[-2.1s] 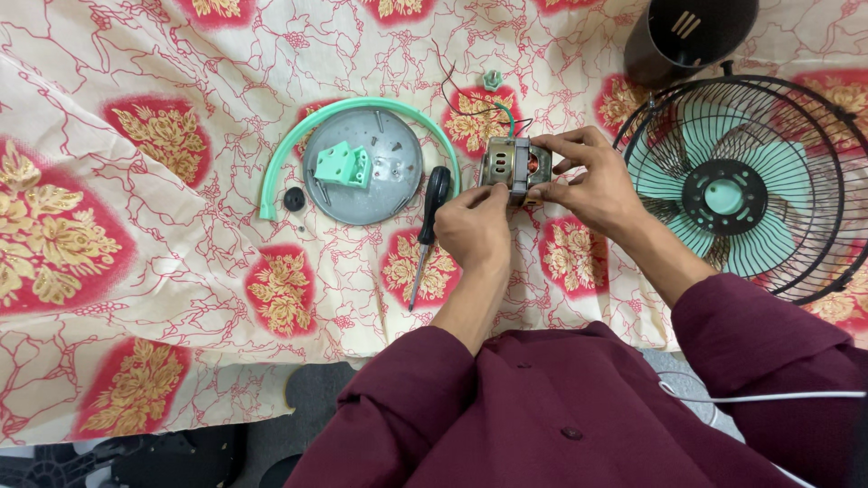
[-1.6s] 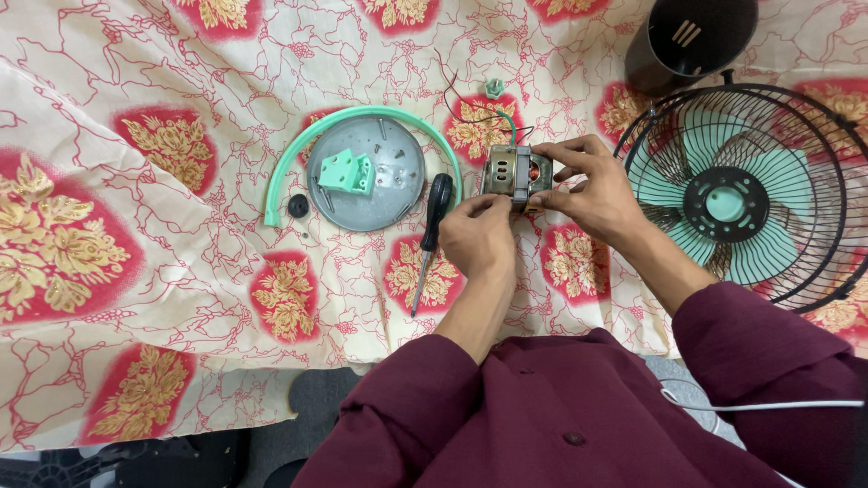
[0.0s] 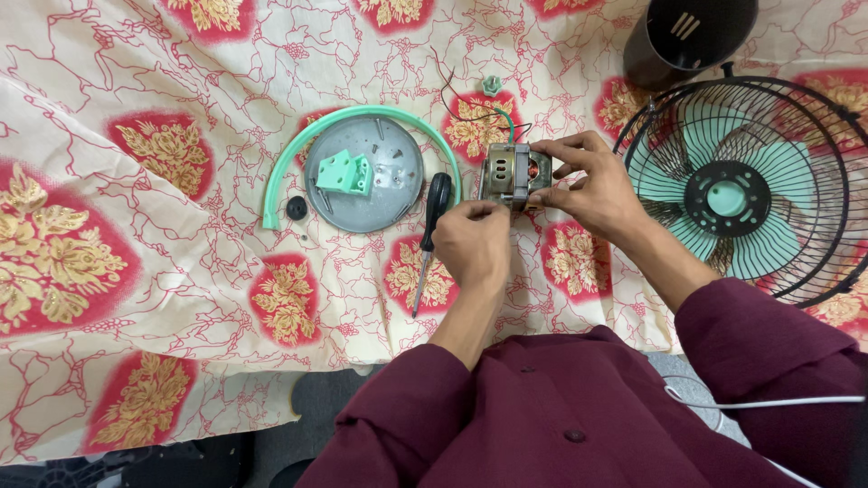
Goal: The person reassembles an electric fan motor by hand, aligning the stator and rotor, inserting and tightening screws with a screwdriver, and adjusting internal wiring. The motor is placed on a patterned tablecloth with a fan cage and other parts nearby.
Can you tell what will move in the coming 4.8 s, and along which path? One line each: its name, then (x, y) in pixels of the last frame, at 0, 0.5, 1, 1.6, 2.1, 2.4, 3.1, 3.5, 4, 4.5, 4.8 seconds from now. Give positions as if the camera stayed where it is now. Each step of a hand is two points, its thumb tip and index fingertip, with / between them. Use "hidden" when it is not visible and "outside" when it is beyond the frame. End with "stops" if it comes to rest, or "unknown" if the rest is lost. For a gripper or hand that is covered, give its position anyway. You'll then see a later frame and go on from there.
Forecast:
left hand: (498, 205)/(493, 206) (501, 194)/(498, 205) (504, 191)/(505, 217) (503, 190)/(502, 217) (503, 199)/(502, 217) (506, 200)/(492, 216) (524, 194)/(490, 211) (517, 198)/(494, 213) stops

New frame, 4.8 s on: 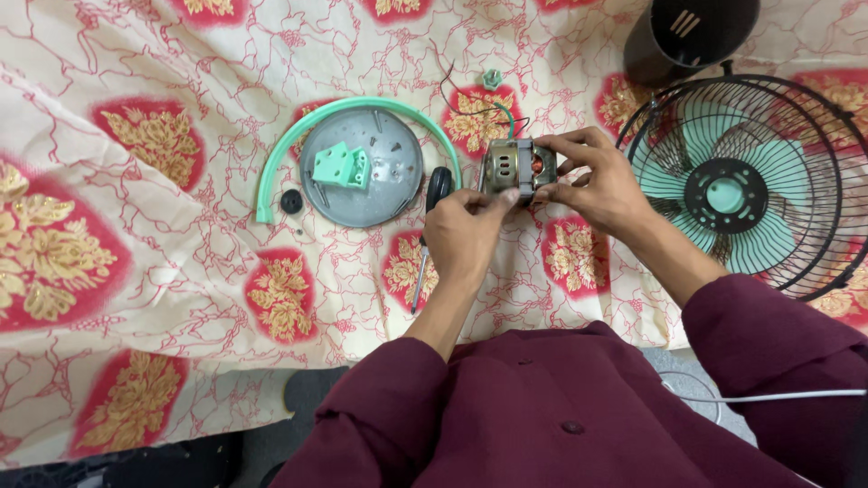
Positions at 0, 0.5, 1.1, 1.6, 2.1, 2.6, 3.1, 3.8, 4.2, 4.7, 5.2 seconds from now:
black-handled screwdriver: (426, 237) (426, 237) (426, 237) (426, 237) (422, 234) (426, 230) (438, 174) (658, 134) (641, 139) (631, 139) (631, 144)
left hand: (511, 197)/(487, 206) (505, 202)/(483, 207) (500, 205)/(481, 207) (459, 218)/(441, 196) (477, 233)/(432, 191) (438, 237)/(416, 209) (447, 172)/(451, 155) (515, 185)/(509, 136) (520, 196)/(509, 140) (518, 197)/(509, 144) (516, 194)/(509, 149)
right hand: (540, 199)/(536, 144) (535, 197)/(530, 142) (530, 200)/(527, 142) (535, 199)/(543, 128) (550, 206)/(566, 134) (556, 227)/(568, 199) (571, 186)/(589, 130) (693, 156)/(690, 128) (680, 153)/(675, 125) (669, 155)/(665, 125) (672, 138)/(664, 132)

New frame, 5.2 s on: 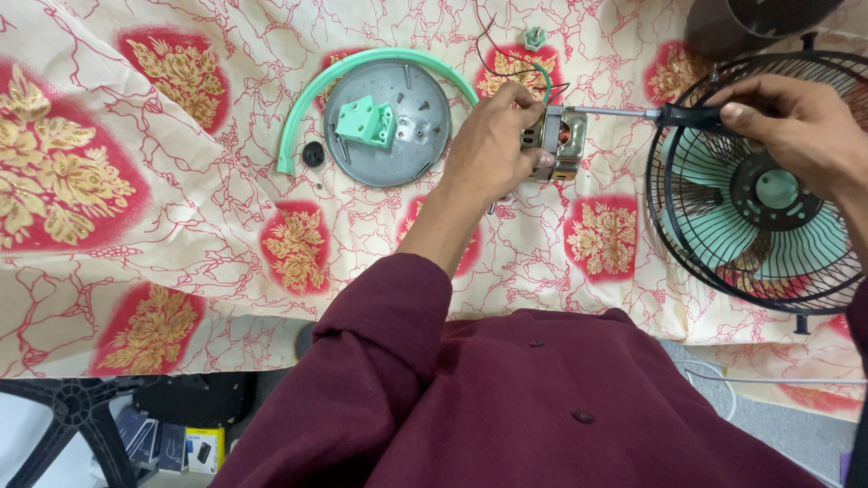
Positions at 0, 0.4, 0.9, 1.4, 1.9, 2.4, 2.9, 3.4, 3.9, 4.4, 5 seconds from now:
black-handled screwdriver: (674, 117) (674, 117) (675, 119) (674, 125) (685, 127) (686, 131) (685, 132) (688, 118) (689, 124) (698, 112) (695, 125)
metal fan motor with wires: (547, 142) (546, 143) (549, 143) (552, 143) (557, 138) stops
left hand: (543, 160)/(541, 111) (541, 159)/(545, 111) (541, 160)/(545, 110) (550, 166)/(550, 117) (553, 165)/(556, 109) (558, 167)/(561, 105) stops
right hand: (721, 113)/(714, 105) (716, 138)/(724, 106) (709, 151)/(732, 110) (711, 149)/(718, 118) (729, 128)/(718, 120) (731, 148)/(725, 128) (728, 167)/(737, 126) (771, 129)/(757, 95) (794, 92)/(744, 126) (799, 85)/(778, 121) (782, 108)/(763, 126)

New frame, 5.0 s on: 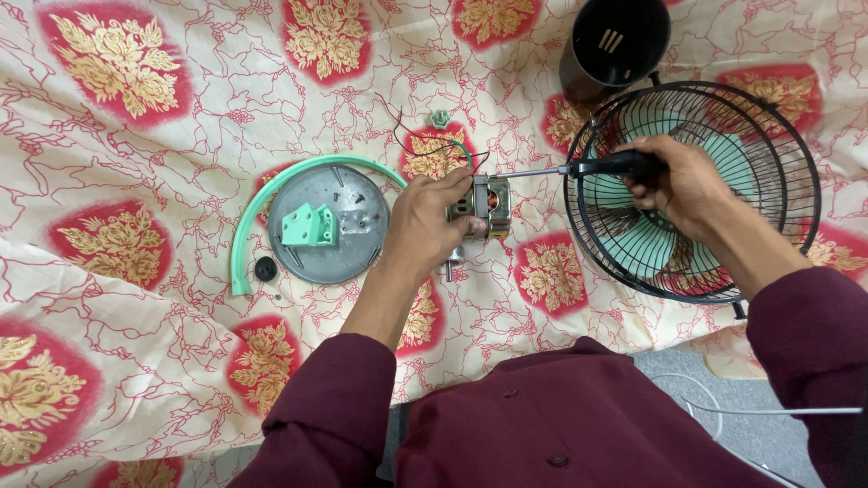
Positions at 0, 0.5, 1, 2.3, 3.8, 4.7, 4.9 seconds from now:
black-handled screwdriver: (580, 168) (578, 157) (582, 147) (574, 139) (576, 151) (578, 156) (578, 158)
right hand: (641, 140)/(634, 155) (647, 112)/(638, 148) (644, 118)/(644, 111) (638, 110)/(632, 85) (644, 126)/(624, 115) (645, 123)/(625, 123) (645, 117)/(634, 126)

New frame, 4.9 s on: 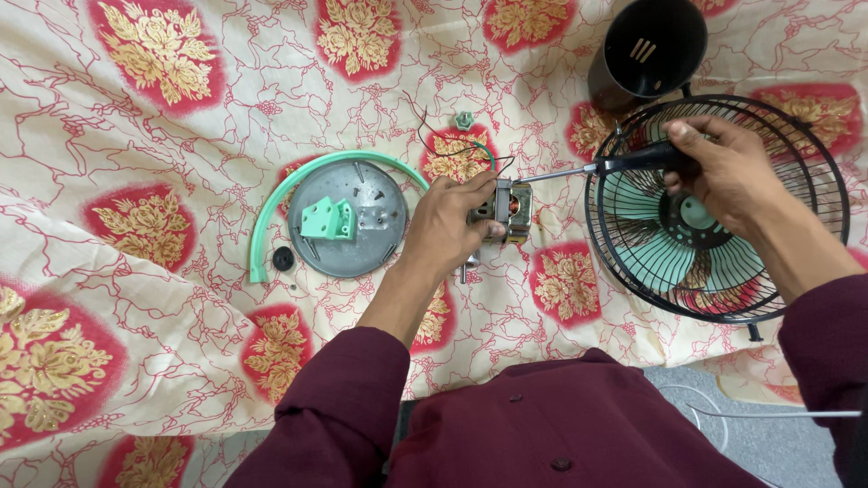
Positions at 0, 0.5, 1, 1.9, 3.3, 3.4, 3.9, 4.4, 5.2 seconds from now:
right hand: (678, 127)/(665, 136) (685, 137)/(678, 134) (673, 110)/(668, 134) (672, 125)/(667, 122) (703, 124)/(685, 146) (702, 119)/(687, 145) (681, 121)/(662, 142) (695, 124)/(678, 148) (692, 143)/(685, 155)

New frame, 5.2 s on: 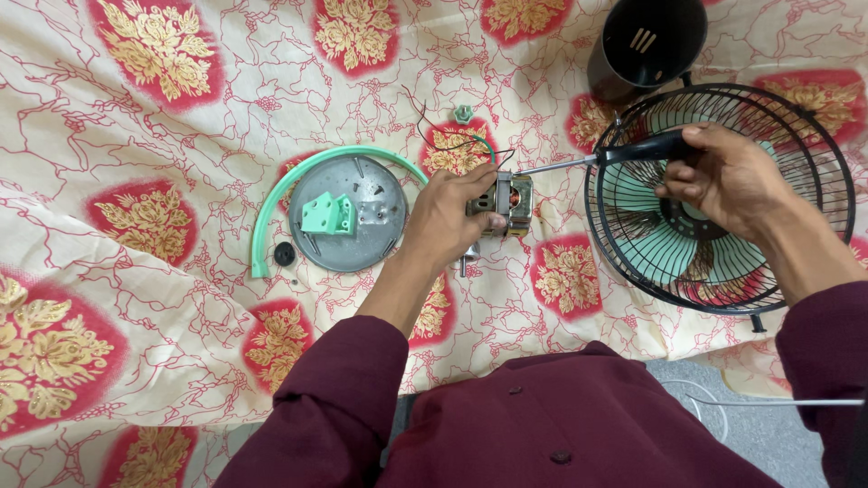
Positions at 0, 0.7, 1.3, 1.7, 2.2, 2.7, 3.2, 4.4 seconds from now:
right hand: (694, 130)/(686, 143) (694, 123)/(668, 139) (674, 117)/(670, 144) (671, 124)/(675, 137) (654, 125)/(679, 139) (674, 136)/(670, 122) (669, 131)/(663, 132) (654, 130)/(661, 156)

